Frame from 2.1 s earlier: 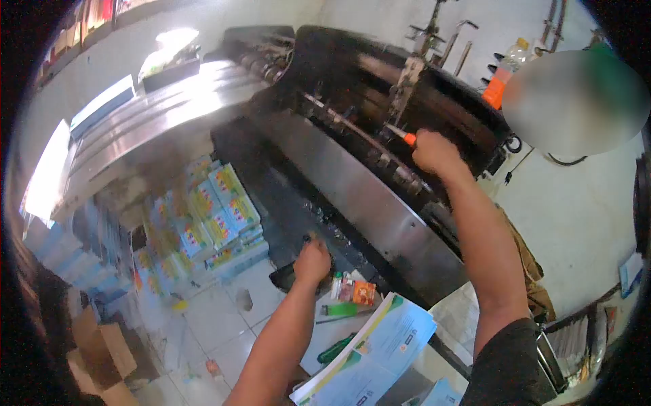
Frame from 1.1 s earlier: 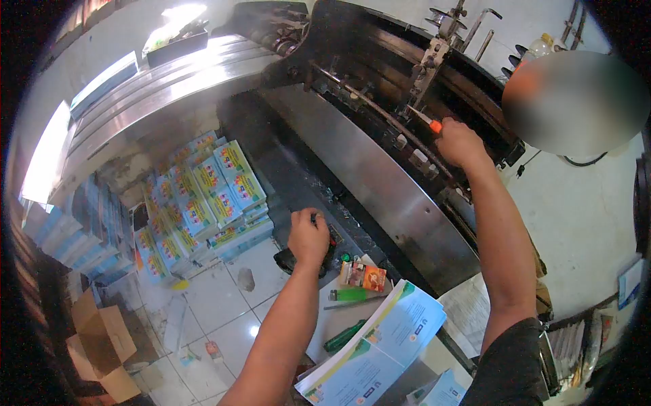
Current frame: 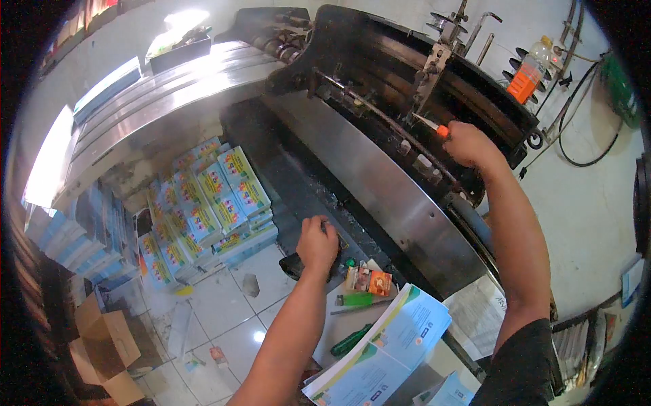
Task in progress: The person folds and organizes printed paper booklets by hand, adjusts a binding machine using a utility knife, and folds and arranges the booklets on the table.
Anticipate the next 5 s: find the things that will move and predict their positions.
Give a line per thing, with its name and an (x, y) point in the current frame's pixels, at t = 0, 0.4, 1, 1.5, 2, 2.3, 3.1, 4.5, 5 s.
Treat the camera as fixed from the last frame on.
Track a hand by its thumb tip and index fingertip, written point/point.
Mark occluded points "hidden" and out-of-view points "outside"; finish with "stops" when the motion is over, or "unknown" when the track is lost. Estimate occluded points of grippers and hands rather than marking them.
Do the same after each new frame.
orange-handled pliers: (439, 129) (435, 125) (428, 125) (424, 119) (427, 125) (430, 123) (426, 121) hidden hidden
left hand: (329, 223)/(324, 220) (328, 223)/(323, 220) (329, 224)/(325, 220) (329, 225)/(326, 221) (329, 225)/(325, 222) (329, 225)/(325, 222) (332, 227)/(328, 223) (343, 326)/(343, 307) (349, 336)/(345, 324)
right hand: (448, 147)/(453, 139) (445, 141)/(448, 131) (439, 132)/(443, 127) (436, 131)/(438, 122) (440, 135)/(443, 128) (440, 136)/(443, 130) (435, 131)/(440, 127) outside/(395, 405) outside

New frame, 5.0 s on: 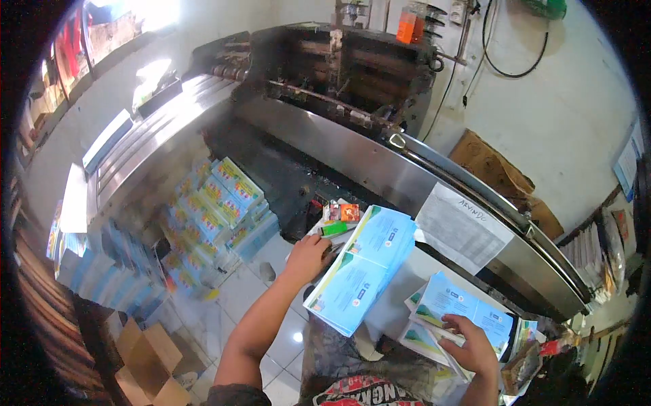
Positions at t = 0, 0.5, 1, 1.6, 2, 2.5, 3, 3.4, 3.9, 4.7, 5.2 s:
light blue booklet: (463, 313) (476, 319) (458, 340) (451, 335) (445, 331) (448, 327) (451, 329) (449, 325) (447, 331) stops
left hand: (331, 255)/(326, 246) (307, 239)/(305, 236) (296, 230)/(289, 226) (315, 225)/(306, 233) (315, 130)/(313, 129) (331, 104)/(328, 101) (331, 107)/(328, 106) (332, 106)/(326, 102) (334, 122)/(331, 118) (308, 223)/(307, 227) (311, 232)/(306, 231)
right hand: (439, 344)/(447, 319) (463, 352)/(475, 327) (443, 367)/(467, 337) (450, 366)/(459, 340) (448, 359)/(455, 330) (445, 356)/(456, 330) (447, 356)/(457, 335) (449, 356)/(455, 331) (452, 357)/(458, 332) (449, 358)/(454, 331) (446, 359)/(453, 331)

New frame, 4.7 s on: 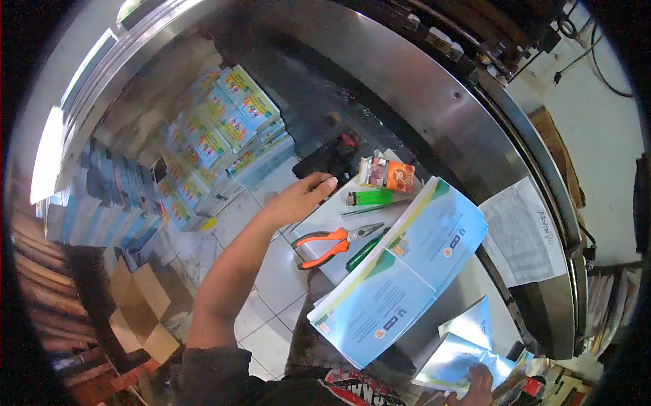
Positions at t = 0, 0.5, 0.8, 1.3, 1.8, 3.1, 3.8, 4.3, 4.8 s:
light blue booklet: (465, 367) (464, 368) (465, 368) (465, 368) (468, 370) (552, 211) (552, 211) (521, 170) (532, 193)
light blue booklet: hidden hidden hidden hidden hidden (472, 355) (459, 359) (465, 364) (618, 290)
left hand: (334, 181)/(331, 182) (337, 196)/(328, 186) (338, 199)/(327, 184) (339, 200)/(327, 184) (359, 134)/(347, 115) (218, 306)/(217, 297) outside (541, 203)/(558, 163) (581, 258)/(600, 221)
right hand: (454, 394)/(472, 367) (451, 394)/(471, 368) (451, 394)/(472, 368) (452, 395)/(472, 369) (451, 398)/(476, 372) (531, 277)/(539, 262) (442, 402)/(473, 382) (456, 404)/(479, 385) unknown

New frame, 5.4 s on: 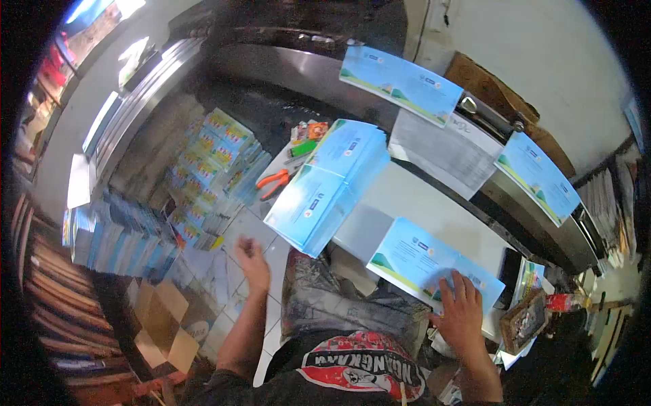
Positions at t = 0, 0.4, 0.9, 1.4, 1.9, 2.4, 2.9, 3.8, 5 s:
light blue booklet: (435, 268) (430, 266) (426, 264) (426, 264) (559, 154) (544, 182) stops
light blue booklet: hidden hidden hidden hidden (437, 271) (437, 271) (431, 268) (545, 178) (459, 114)
light blue booklet: hidden hidden hidden hidden hidden hidden hidden (439, 270) (552, 175)
left hand: (255, 242)/(241, 236) (319, 270)/(299, 249) (325, 273)/(321, 255) (327, 272)/(324, 253) (330, 272)/(324, 261) (332, 271)/(326, 258) (329, 274)/(325, 261) (330, 272)/(326, 259) (330, 268)/(326, 251)
right hand: (430, 318)/(448, 281) (444, 314)/(444, 286) (441, 315)/(444, 284) (440, 313)/(446, 285) (599, 206)/(601, 182) (505, 253)/(512, 232) (436, 319)/(441, 286) (544, 229)/(544, 212) (559, 198)/(558, 180)

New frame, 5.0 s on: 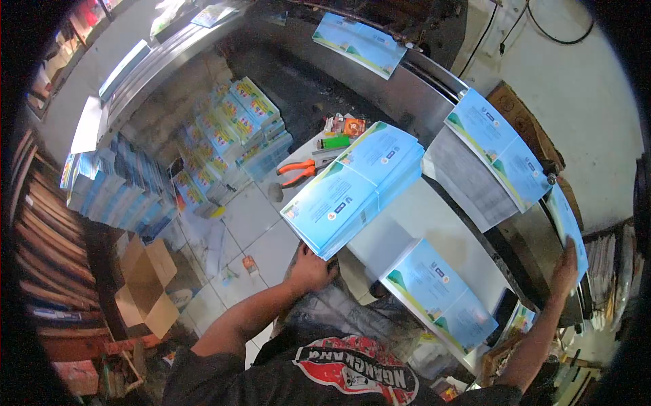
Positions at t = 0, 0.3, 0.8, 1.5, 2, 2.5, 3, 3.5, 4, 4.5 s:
light blue booklet: (568, 231) (554, 234) (554, 234) (554, 234) (554, 234) (554, 234) (554, 234) (424, 72) (502, 198) (171, 220)
light blue booklet: (439, 294) (439, 294) (444, 292) (568, 228) (503, 155) stops
light blue booklet: hidden hidden hidden (440, 293) (436, 293) (472, 286) (605, 281) (532, 330) (524, 330) (587, 226)
left hand: (335, 270)/(334, 251) (333, 273)/(331, 259) (332, 272)/(328, 258) (333, 271)/(332, 251) (333, 273)/(331, 259) (333, 273)/(330, 255) (381, 320)/(397, 298) (438, 80)/(438, 82) (530, 184)/(523, 164) (141, 220)/(147, 204)
right hand: (567, 255)/(571, 238) (519, 282)/(526, 268) (426, 334)/(438, 309) (560, 255)/(565, 235) (424, 328)/(445, 303) (524, 294)/(524, 288) (605, 319)/(611, 315) (550, 355)/(555, 347) (547, 355)/(555, 346) (591, 259)/(597, 242)

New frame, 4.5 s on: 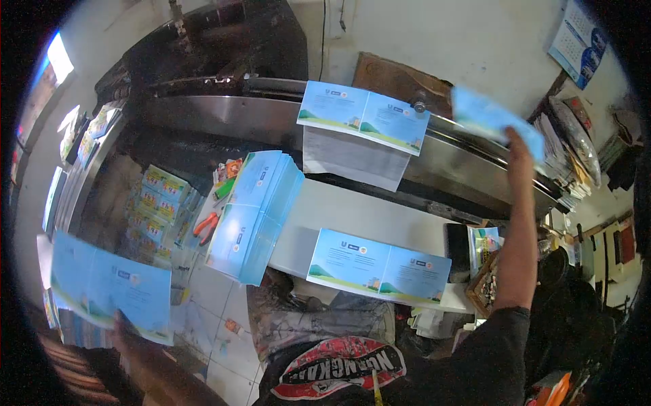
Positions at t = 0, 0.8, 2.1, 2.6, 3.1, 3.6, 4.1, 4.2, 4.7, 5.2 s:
light blue booklet: (496, 122) (213, 98) (213, 98) (213, 98) (213, 98) hidden hidden hidden hidden hidden
light blue booklet: (379, 266) (404, 244) (363, 115) stops
light blue booklet: hidden (307, 260) (307, 260) (348, 261) (416, 242) (450, 300) (448, 304) (448, 304) (446, 301) (442, 300)
left hand: (112, 313)/(112, 301) (392, 359)/(403, 305) (283, 303)/(277, 295) (281, 303)/(274, 295) (281, 297)/(274, 283) (351, 312)/(351, 295) (359, 324)/(361, 308) (360, 328)/(364, 312) (372, 338)/(376, 323) (369, 338)/(374, 323)
right hand: (513, 146)/(508, 128) (419, 295)/(423, 278) (402, 260)/(409, 231) (386, 306)/(378, 278) (416, 258)/(412, 242) (438, 327)/(439, 311) (436, 333)/(436, 320) (434, 333)/(435, 321) (423, 331)/(420, 318) (422, 329)/(423, 315)

